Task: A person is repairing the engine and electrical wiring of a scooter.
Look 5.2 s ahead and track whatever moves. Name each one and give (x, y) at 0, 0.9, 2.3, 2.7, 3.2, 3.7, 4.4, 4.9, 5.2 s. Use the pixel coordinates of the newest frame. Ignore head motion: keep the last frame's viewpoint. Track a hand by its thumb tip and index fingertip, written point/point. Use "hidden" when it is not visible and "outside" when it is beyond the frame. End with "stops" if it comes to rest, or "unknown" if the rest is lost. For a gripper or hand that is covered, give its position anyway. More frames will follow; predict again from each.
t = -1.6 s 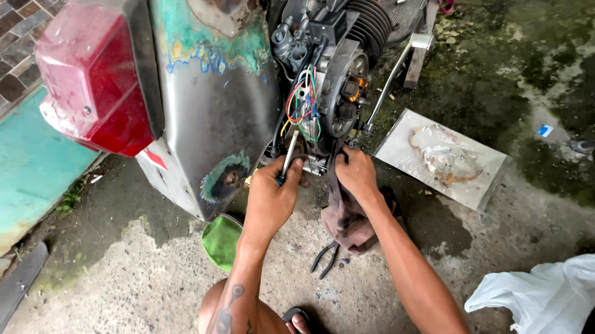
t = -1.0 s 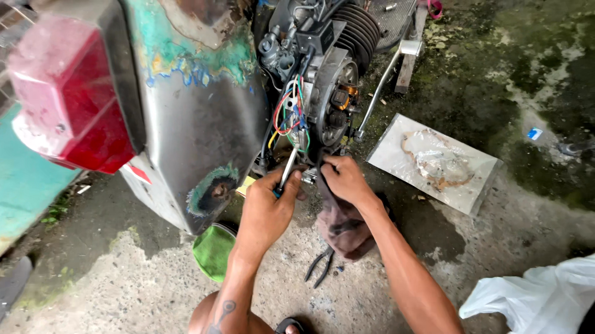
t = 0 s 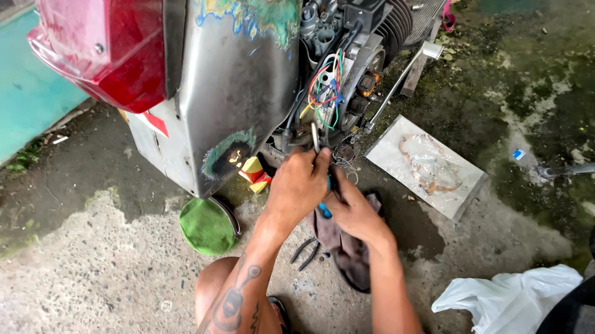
blue-handled screwdriver: (322, 176) (338, 167) (337, 161) (336, 160) (333, 158) (338, 149) (334, 152) (363, 140) (376, 124)
left hand: (326, 151)/(322, 175) (319, 121)/(300, 94) (318, 124)/(301, 94) (319, 124)/(302, 93) (322, 124)/(304, 93) stops
right hand: (319, 184)/(316, 164) (337, 174)/(332, 165) (334, 171)/(336, 153) (333, 172)/(339, 151) (328, 170)/(334, 151) (340, 156)/(339, 135) (328, 164)/(339, 140) (362, 154)/(352, 141) (377, 135)/(367, 122)

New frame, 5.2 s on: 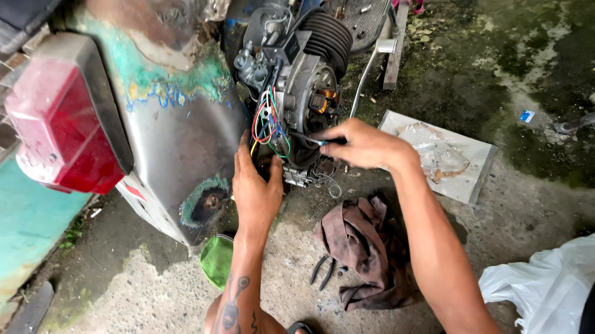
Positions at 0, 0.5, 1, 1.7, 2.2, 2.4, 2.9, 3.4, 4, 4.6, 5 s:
blue-handled screwdriver: (323, 142) (313, 147) (311, 165) (306, 160) (307, 164) (307, 162) (319, 184) (322, 207) (342, 202) (332, 234) (308, 240)
dirty brownish-pink rag: (361, 250) (361, 250) (361, 250) (361, 250) (361, 250) (361, 250) (361, 250) (361, 250) (361, 250) (363, 274) (368, 243)
left hand: (275, 157)/(247, 131) (277, 157)/(247, 130) (276, 160)/(244, 132) (280, 160)/(246, 131) (283, 163)/(246, 131) (283, 162)/(247, 131) (274, 166)/(245, 136) (295, 175)/(301, 171) (320, 189)/(324, 198) (359, 232)/(349, 235) (344, 229)/(336, 229)
right hand: (323, 153)/(318, 140) (312, 157)/(304, 144) (308, 178)/(300, 161) (304, 174)/(300, 156) (302, 171)/(301, 151) (304, 171)/(299, 153) (323, 183)/(312, 167) (321, 210)/(312, 194) (345, 210)/(337, 200) (347, 218)/(359, 212) (381, 205)/(381, 212)

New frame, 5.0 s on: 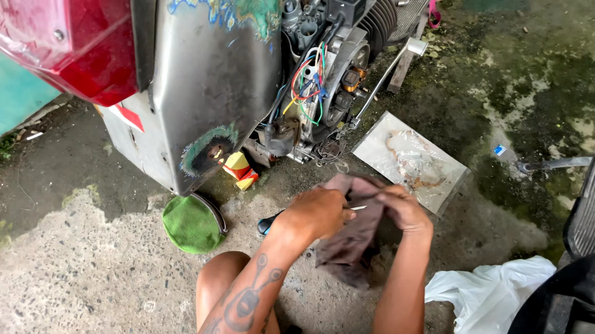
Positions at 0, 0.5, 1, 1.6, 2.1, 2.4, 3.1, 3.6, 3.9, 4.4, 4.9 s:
blue-handled screwdriver: (311, 216) (344, 191) (339, 178) (317, 176) (351, 192) (372, 191) (297, 203) (305, 189) stops
dirty brownish-pink rag: (351, 232) (391, 221) (365, 211) (359, 211) (370, 222) (336, 214) (347, 210) (341, 218) (345, 221) (350, 203) (350, 207)
left hand: (354, 212)/(340, 212) (381, 196)/(377, 167) (379, 163)/(392, 166) (354, 160)/(350, 167) (382, 179)/(381, 184) (394, 172)/(393, 180) (323, 185)/(317, 185) (322, 180)/(321, 149) (328, 183)/(331, 143) (325, 176)/(333, 151) (319, 174)/(322, 147)
right hand: (379, 198)/(377, 205) (444, 209)/(432, 195) (387, 165)/(376, 157) (382, 173)/(385, 168) (417, 159)/(407, 170) (410, 173)/(394, 171) (352, 145)/(350, 145) (349, 153)/(357, 155) (348, 173)/(354, 176) (360, 126)/(353, 120) (347, 134)/(340, 131)

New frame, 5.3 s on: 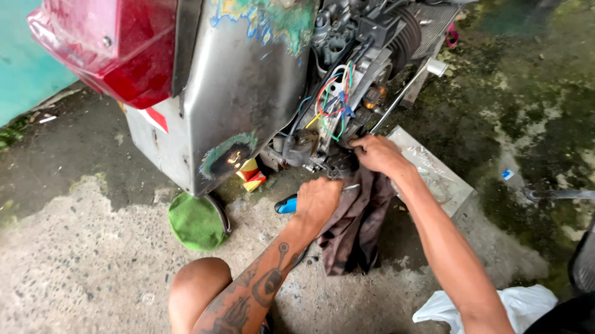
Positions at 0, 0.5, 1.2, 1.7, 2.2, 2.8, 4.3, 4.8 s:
blue-handled screwdriver: (316, 197) (295, 199) (298, 201) (293, 196) (293, 199) (307, 195) (277, 209) (285, 214)
dirty brownish-pink rag: (355, 219) (342, 220) (349, 224) (347, 225) (341, 227) (353, 225) (336, 230) (340, 229)
left hand: (333, 189)/(337, 192) (312, 194)/(312, 200) (311, 195)/(312, 201) (316, 193)/(319, 193) (323, 186)/(314, 161) (325, 185)/(339, 167) (299, 204)/(312, 165) (312, 217)/(312, 179)
right hand: (357, 152)/(345, 151) (350, 164)/(342, 166) (348, 157)/(343, 161) (344, 172)/(342, 178) (333, 189)/(327, 188) (366, 168)/(358, 163) (327, 187)/(322, 188) (332, 180)/(332, 184)

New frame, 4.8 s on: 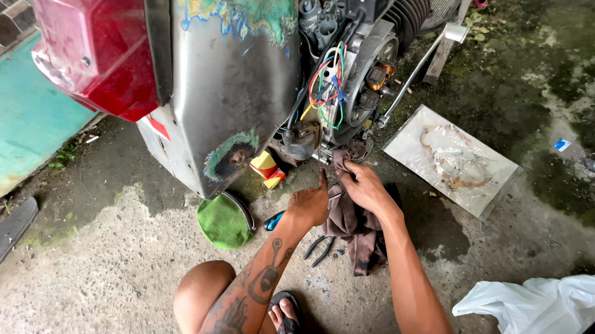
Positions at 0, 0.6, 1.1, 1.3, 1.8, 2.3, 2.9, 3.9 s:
blue-handled screwdriver: (300, 211) (300, 218) (293, 226) (292, 225) (289, 222) (321, 207) (286, 224) (296, 221)
dirty brownish-pink rag: (355, 223) (371, 211) (366, 213) (361, 213) (367, 210) (377, 212) (358, 221) (333, 248)
left hand: (327, 212)/(324, 173) (327, 219)/(326, 212) (320, 225)/(319, 222) (319, 223)/(320, 220) (315, 222)/(317, 217) (352, 189)/(354, 171) (320, 187)/(325, 193) (326, 200)/(322, 206)
right hand: (343, 172)/(343, 176) (375, 144)/(370, 141) (362, 148)/(348, 141) (357, 153)/(344, 151) (355, 148)/(341, 147) (395, 166)/(380, 165) (360, 203)/(345, 203) (337, 215)/(361, 225)

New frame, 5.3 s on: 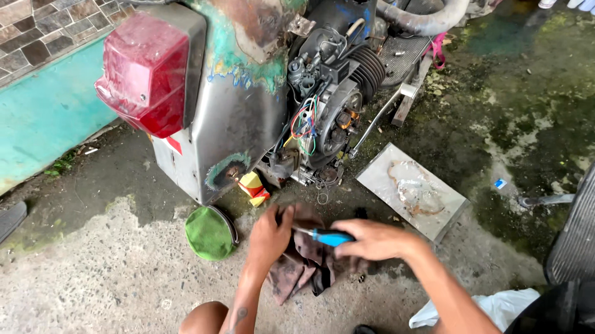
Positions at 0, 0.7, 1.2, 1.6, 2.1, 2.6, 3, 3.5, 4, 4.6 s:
blue-handled screwdriver: (319, 235) (319, 233) (321, 224) (310, 223) (275, 227) (281, 224) (279, 225) (278, 227) (282, 226) (283, 227)
left hand: (291, 210)/(290, 223) (282, 203)/(287, 189) (315, 209)/(329, 220) (312, 209)/(317, 226) (282, 218)/(279, 236) (288, 216)/(286, 230) (287, 218)/(286, 233) (287, 219)/(287, 235) (290, 218)/(286, 235) (293, 219)/(289, 233)
right hand: (340, 255)/(334, 250) (335, 242)/(332, 233) (330, 245)/(345, 247) (365, 212)/(366, 219) (361, 124)/(366, 112) (361, 113)/(360, 111) (361, 121)/(359, 117) (364, 112)/(360, 112) (363, 111)/(358, 114) (360, 122)/(359, 115)

